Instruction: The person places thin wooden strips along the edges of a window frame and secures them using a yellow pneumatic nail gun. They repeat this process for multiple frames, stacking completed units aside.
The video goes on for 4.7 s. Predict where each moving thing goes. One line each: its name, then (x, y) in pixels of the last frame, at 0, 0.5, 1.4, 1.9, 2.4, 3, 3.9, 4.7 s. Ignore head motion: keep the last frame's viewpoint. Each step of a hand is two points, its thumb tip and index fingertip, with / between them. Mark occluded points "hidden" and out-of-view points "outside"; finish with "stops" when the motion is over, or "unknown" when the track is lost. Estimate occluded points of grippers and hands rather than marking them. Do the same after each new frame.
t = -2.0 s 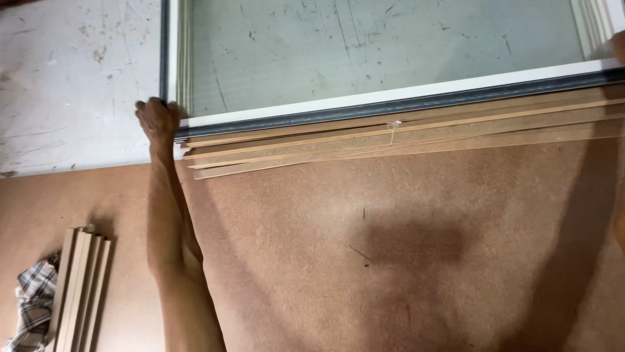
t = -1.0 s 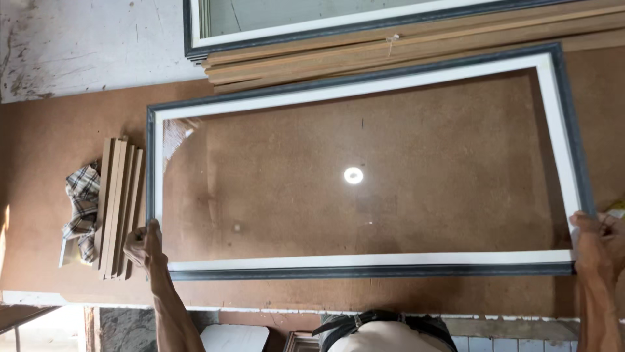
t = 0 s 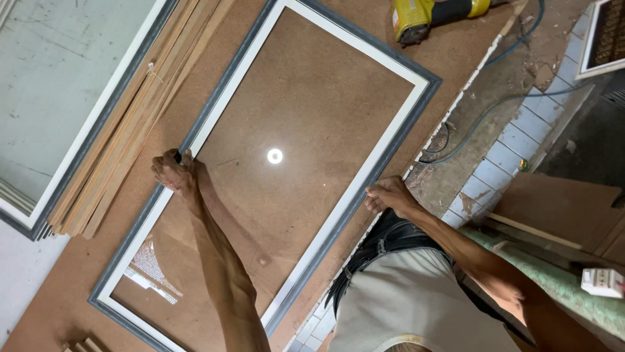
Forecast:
gray and white glazed window frame: (266, 186) (278, 173) (269, 179) stops
yellow pneumatic nail gun: (435, 14) (435, 14) (435, 14) (435, 14) (421, 52) (423, 48) (429, 56) (440, 56)
long thin wooden strip: hidden hidden hidden hidden (158, 103) (222, 146) (220, 152) (216, 142)
left hand: (188, 145)/(173, 144) (164, 141)/(153, 139) (39, 237)/(27, 229) (168, 99)/(161, 95) (160, 89)/(156, 89) (200, 179)/(197, 172) (196, 179)/(195, 171) (210, 155)/(215, 129)
right hand: (370, 191)/(369, 196) (442, 43)/(440, 43) (452, 51)/(452, 50) (446, 44)/(446, 41) (449, 49)/(451, 45) (432, 51)/(438, 52) (439, 62)/(444, 62) (452, 60)/(458, 58)

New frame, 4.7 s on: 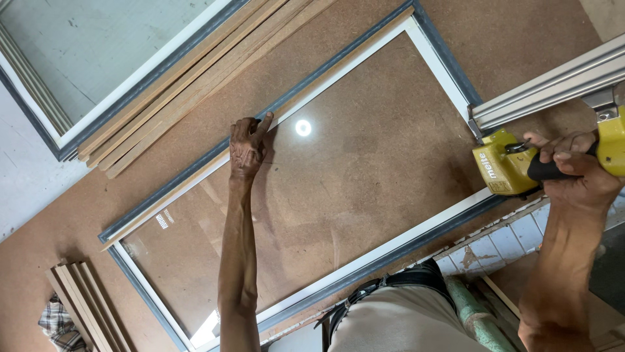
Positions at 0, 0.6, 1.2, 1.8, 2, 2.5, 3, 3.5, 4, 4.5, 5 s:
yellow pneumatic nail gun: (549, 145) (531, 137) (501, 105) (449, 61) (443, 58) (446, 59) (402, 89) (352, 107) (354, 112) (286, 155) (260, 171)
long thin wooden strip: (266, 125) (265, 128) (271, 126) (263, 136) (261, 140) (264, 142) (262, 143) (254, 146) (253, 145) (260, 128) (258, 136)
left hand: (255, 135)/(270, 113) (266, 133)/(276, 115) (325, 90)/(324, 76) (325, 91)/(331, 77) (327, 92)/(334, 77) (328, 95)/(337, 77) (329, 92)/(336, 74) (291, 118)/(297, 103) (292, 117)/(295, 104) (227, 154)/(227, 147) (239, 155)/(240, 143)
right hand: (562, 160)/(572, 163) (548, 153)/(559, 161) (515, 120)/(525, 117) (452, 64)/(463, 54) (452, 59)/(461, 52) (464, 62)/(469, 56) (421, 99)/(426, 97) (373, 113)/(375, 107) (374, 121)/(375, 112) (299, 156)/(300, 146) (284, 170)/(284, 162)

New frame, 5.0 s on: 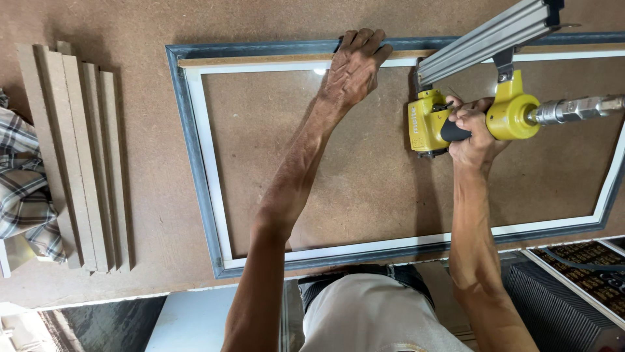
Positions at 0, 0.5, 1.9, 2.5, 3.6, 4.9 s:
yellow pneumatic nail gun: (469, 103) (458, 96) (451, 108) (335, 104) (348, 117) (384, 153)
long thin wooden strip: (420, 54) (396, 46) (361, 43) (400, 48) (381, 50) (388, 52)
left hand: (371, 59)/(385, 47) (362, 46)/(380, 36) (219, 47)/(225, 34) (281, 58)/(286, 50) (265, 60)/(275, 42) (280, 59)/(287, 40)
right hand: (466, 115)/(477, 107) (457, 107)/(477, 90) (473, 95)/(474, 103) (337, 116)/(347, 108) (350, 137)/(361, 123) (381, 178)/(390, 173)

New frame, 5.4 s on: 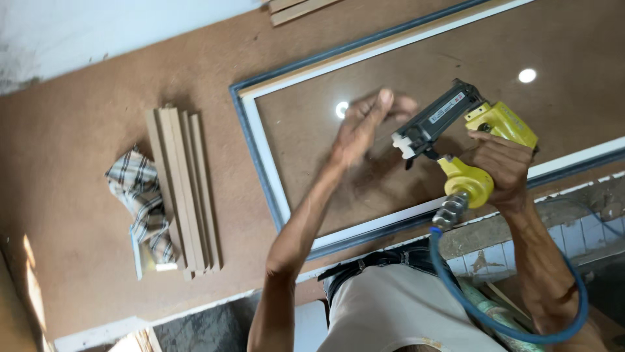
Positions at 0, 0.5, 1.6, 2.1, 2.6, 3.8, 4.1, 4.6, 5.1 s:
yellow pneumatic nail gun: (471, 142) outside outside outside outside (616, 141) (597, 158) (599, 148) (597, 109)
left hand: (384, 97)/(404, 107) (589, 63)/(577, 87) outside outside outside (556, 118)/(554, 109) (542, 139)/(541, 130) (551, 135)/(545, 123) (476, 196)/(471, 188)
right hand: (453, 164)/(468, 166) outside outside outside outside (600, 177)/(592, 168) (578, 191)/(554, 182) (589, 183)/(578, 177) (587, 143)/(585, 140)

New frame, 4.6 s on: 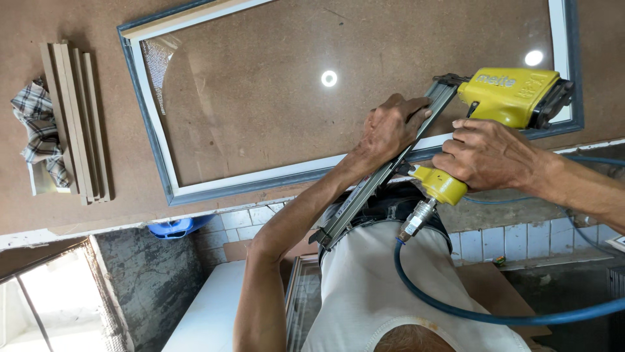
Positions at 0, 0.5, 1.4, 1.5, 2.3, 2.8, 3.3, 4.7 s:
yellow pneumatic nail gun: (461, 132) (468, 88) (381, 94) (360, 93) (224, 46) (225, 49) (236, 58) (211, 47)
long thin wooden strip: (186, 17) (186, 17) (186, 17) (186, 17) outside outside outside outside
left hand: (426, 113)/(425, 100) (319, 164)/(336, 158) (268, 81)/(298, 76) (257, 70)/(273, 69) (201, 32)/(205, 19) (224, 47)/(221, 31) (219, 49)/(220, 35) (179, 132)/(175, 126)
right hand: (445, 167)/(438, 160) (453, 125)/(454, 122) (371, 140)/(379, 117) (355, 130)/(366, 109) (226, 56)/(227, 44) (228, 66)/(228, 54) (240, 76)/(238, 61) (215, 52)/(213, 43)

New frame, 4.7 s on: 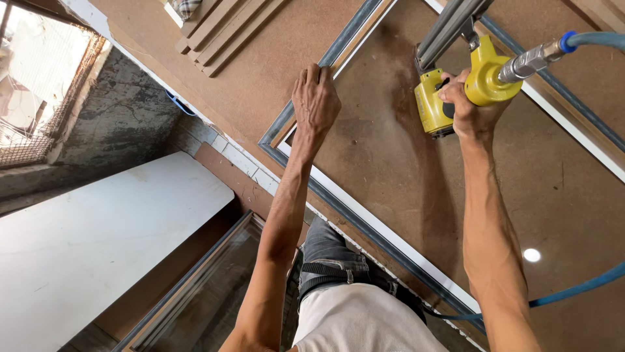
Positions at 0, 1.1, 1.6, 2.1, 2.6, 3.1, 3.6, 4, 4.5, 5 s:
yellow pneumatic nail gun: (457, 78) (469, 24) (471, 25) (470, 25) (471, 31) (421, 78) (422, 81) (398, 112) (361, 128) (367, 132)
short thin wooden strip: (337, 66) (348, 75) (349, 76) (348, 78) (347, 78) (353, 77) (354, 77) (340, 84) stops
left hand: (324, 79)/(327, 69) (340, 86)/(339, 80) (343, 87)/(340, 80) (342, 87)/(342, 80) (343, 87)/(342, 80) (347, 88)/(345, 78) (347, 89)/(345, 78) (320, 117)/(317, 105) (312, 133)/(302, 120) (307, 136)/(307, 124)
right hand: (455, 86)/(464, 79) (468, 43)/(474, 45) (472, 43)/(477, 37) (471, 46)/(477, 39) (472, 56)/(478, 49) (424, 106)/(433, 104) (427, 107)/(432, 102) (397, 138)/(409, 138) (364, 153)/(372, 155) (372, 158)/(379, 160)

